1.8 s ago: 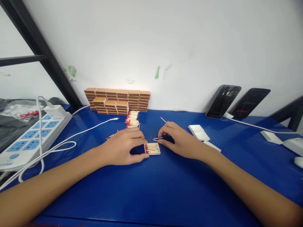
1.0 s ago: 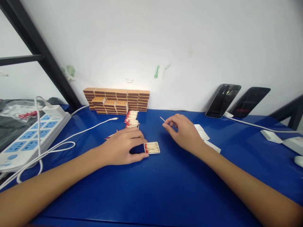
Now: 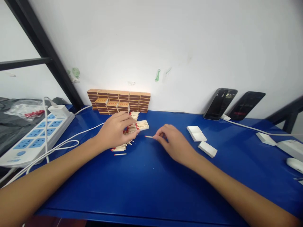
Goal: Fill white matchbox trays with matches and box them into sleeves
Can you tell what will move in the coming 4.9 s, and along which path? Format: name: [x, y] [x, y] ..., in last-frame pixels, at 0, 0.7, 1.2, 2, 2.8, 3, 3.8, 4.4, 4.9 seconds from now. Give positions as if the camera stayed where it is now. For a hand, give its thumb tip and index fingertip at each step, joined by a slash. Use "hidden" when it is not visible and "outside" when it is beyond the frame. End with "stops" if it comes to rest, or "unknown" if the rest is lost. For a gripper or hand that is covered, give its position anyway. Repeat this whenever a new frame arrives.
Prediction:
white tray full of matches: [143, 125] [141, 125] [145, 131] [139, 121] [140, 126] [140, 126] [143, 131] [141, 127] [140, 124]
red-tipped match: [120, 154] [118, 157] [145, 127] hidden hidden hidden hidden hidden hidden
red-tipped match: hidden hidden hidden [118, 152] [147, 139] [147, 137] [145, 129] hidden hidden
red-tipped match: hidden hidden hidden hidden [146, 140] [147, 142] [147, 142] [147, 142] [114, 164]
left hand: [139, 130]/[138, 124] [137, 130]/[136, 125] [141, 136]/[141, 129] [136, 125]/[133, 120] [136, 131]/[135, 126] [137, 131]/[135, 125] [140, 135]/[140, 129] [138, 131]/[138, 125] [137, 129]/[135, 123]
right hand: [155, 135]/[157, 139] [123, 157]/[126, 158] [153, 125]/[152, 128] [123, 152]/[123, 153] [151, 137]/[152, 139] [151, 134]/[153, 138] [153, 128]/[153, 131] [151, 132]/[151, 133] [119, 161]/[122, 165]

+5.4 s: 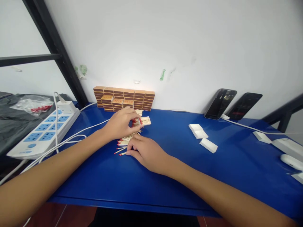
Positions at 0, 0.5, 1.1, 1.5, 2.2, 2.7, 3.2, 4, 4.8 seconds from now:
white tray full of matches: [145, 121] [148, 126] [148, 126] [147, 123] [146, 123] [148, 126] [151, 131] stops
red-tipped match: [123, 154] [149, 122] hidden hidden hidden hidden hidden hidden hidden
small bunch of red-tipped matches: hidden [120, 150] [120, 150] [119, 151] [124, 155] [150, 123] [151, 129] hidden hidden
left hand: [143, 126]/[141, 120] [146, 130]/[145, 125] [147, 131]/[146, 125] [144, 127]/[143, 122] [143, 127]/[142, 122] [145, 131]/[146, 124] [148, 136]/[149, 129] [147, 137]/[148, 132] [148, 137]/[149, 134]
right hand: [127, 152]/[130, 154] [155, 122]/[155, 124] [151, 125]/[150, 126] [125, 155]/[121, 151] [126, 154]/[129, 154] [155, 122]/[155, 125] [153, 127]/[153, 128] [154, 130]/[152, 132] [157, 131]/[155, 133]

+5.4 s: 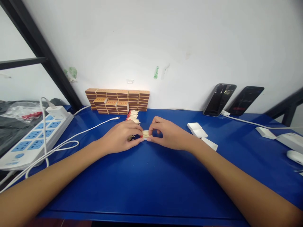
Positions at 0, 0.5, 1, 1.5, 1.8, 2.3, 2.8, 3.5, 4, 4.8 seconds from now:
white tray full of matches: [146, 135] [147, 135] [146, 135] [146, 135] [146, 135] [146, 134] [146, 135] [143, 133] [142, 124] [145, 122]
orange matchbox sleeve: [145, 92] [145, 92] [145, 92] [145, 92] [145, 92] [145, 92] [145, 92] [143, 92] [159, 117] [157, 120]
left hand: [143, 140]/[144, 138] [143, 140]/[144, 138] [142, 139]/[144, 138] [142, 138]/[144, 136] [143, 138]/[144, 135] [144, 139]/[144, 129] [144, 141]/[142, 134] [142, 139]/[141, 132] [141, 130]/[138, 124] [142, 130]/[141, 121]
right hand: [149, 138]/[151, 137] [149, 139]/[150, 136] [151, 134]/[146, 136] [152, 133]/[147, 134] [153, 133]/[147, 134] [170, 117]/[168, 118] [188, 117]/[192, 118] [146, 91]/[151, 95] [162, 116]/[167, 122] [159, 119]/[160, 124]

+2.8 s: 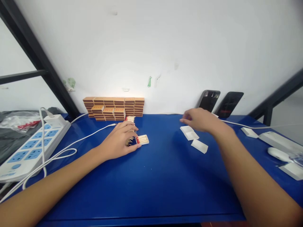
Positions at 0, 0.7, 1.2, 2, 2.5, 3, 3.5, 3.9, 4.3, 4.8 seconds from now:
white tray full of matches: [143, 140] [141, 139] [139, 130] [141, 129] [141, 130] [141, 137] [141, 138] [139, 128] [108, 108] [108, 108]
orange matchbox sleeve: [140, 99] [139, 99] [154, 123] [152, 126] [151, 127] [146, 131] [142, 137] [139, 128] [108, 108] [108, 107]
left hand: [141, 146]/[139, 139] [140, 144]/[138, 137] [138, 135]/[135, 130] [139, 135]/[138, 127] [139, 137]/[139, 127] [143, 146]/[142, 128] [143, 149]/[142, 130] [135, 133]/[136, 123] [108, 110]/[107, 106] [106, 110]/[106, 110]
right hand: [181, 122]/[185, 122] [142, 99]/[147, 103] [157, 121]/[162, 127] [155, 124]/[156, 129] [154, 126]/[155, 123] [149, 133]/[144, 124] [146, 141]/[139, 127] [149, 138]/[144, 125] [156, 129]/[153, 126] [159, 126]/[158, 126]

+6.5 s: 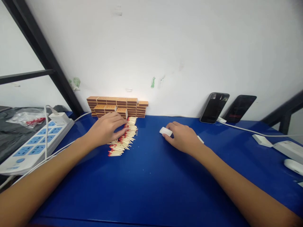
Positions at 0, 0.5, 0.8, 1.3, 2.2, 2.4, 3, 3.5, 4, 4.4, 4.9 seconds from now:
white matchbox tray: [166, 132] [145, 136] [134, 126] [117, 110] [119, 110] [119, 111] [143, 142] [145, 145] [145, 144] [144, 144] [134, 124]
small bunch of red-tipped matches: hidden hidden hidden [110, 143] [109, 144] [108, 143] [152, 136] [145, 145] [146, 144] [145, 145] hidden
left hand: [128, 129]/[129, 126] [137, 142]/[140, 131] [132, 131]/[132, 126] [119, 115]/[117, 110] [120, 116]/[118, 112] [120, 116]/[117, 113] [142, 149]/[142, 140] [144, 152]/[146, 144] [143, 151]/[145, 142] [143, 151]/[145, 141] [133, 130]/[131, 123]
right hand: [165, 134]/[168, 132] [145, 142]/[145, 134] [141, 129]/[140, 123] [114, 139]/[114, 137] [113, 144]/[115, 142] [111, 143]/[115, 145] [152, 136]/[154, 141] [148, 146]/[148, 148] [151, 146]/[149, 148] [149, 146]/[148, 149] [136, 150]/[137, 152]

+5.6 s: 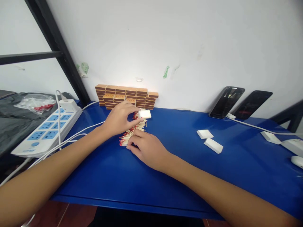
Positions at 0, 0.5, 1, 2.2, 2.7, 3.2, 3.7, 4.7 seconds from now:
white matchbox tray: [145, 114] [146, 115] [145, 119] [145, 116] [148, 120] [145, 115] [145, 116] [148, 119]
red-tipped match: [125, 146] [125, 146] [146, 121] hidden hidden hidden hidden hidden
red-tipped match: hidden hidden hidden [141, 133] [148, 120] hidden hidden hidden
red-tipped match: hidden hidden hidden hidden hidden hidden [140, 137] [148, 120]
left hand: [143, 119]/[142, 113] [143, 120]/[141, 113] [144, 124]/[144, 117] [143, 121]/[142, 114] [146, 127]/[145, 117] [144, 121]/[143, 114] [144, 121]/[142, 114] [147, 125]/[144, 116]
right hand: [128, 146]/[130, 147] [130, 144]/[131, 146] [150, 122]/[149, 123] [145, 134]/[145, 136] [155, 121]/[155, 123] [149, 129]/[149, 130] [147, 135]/[147, 137] [154, 120]/[153, 121]

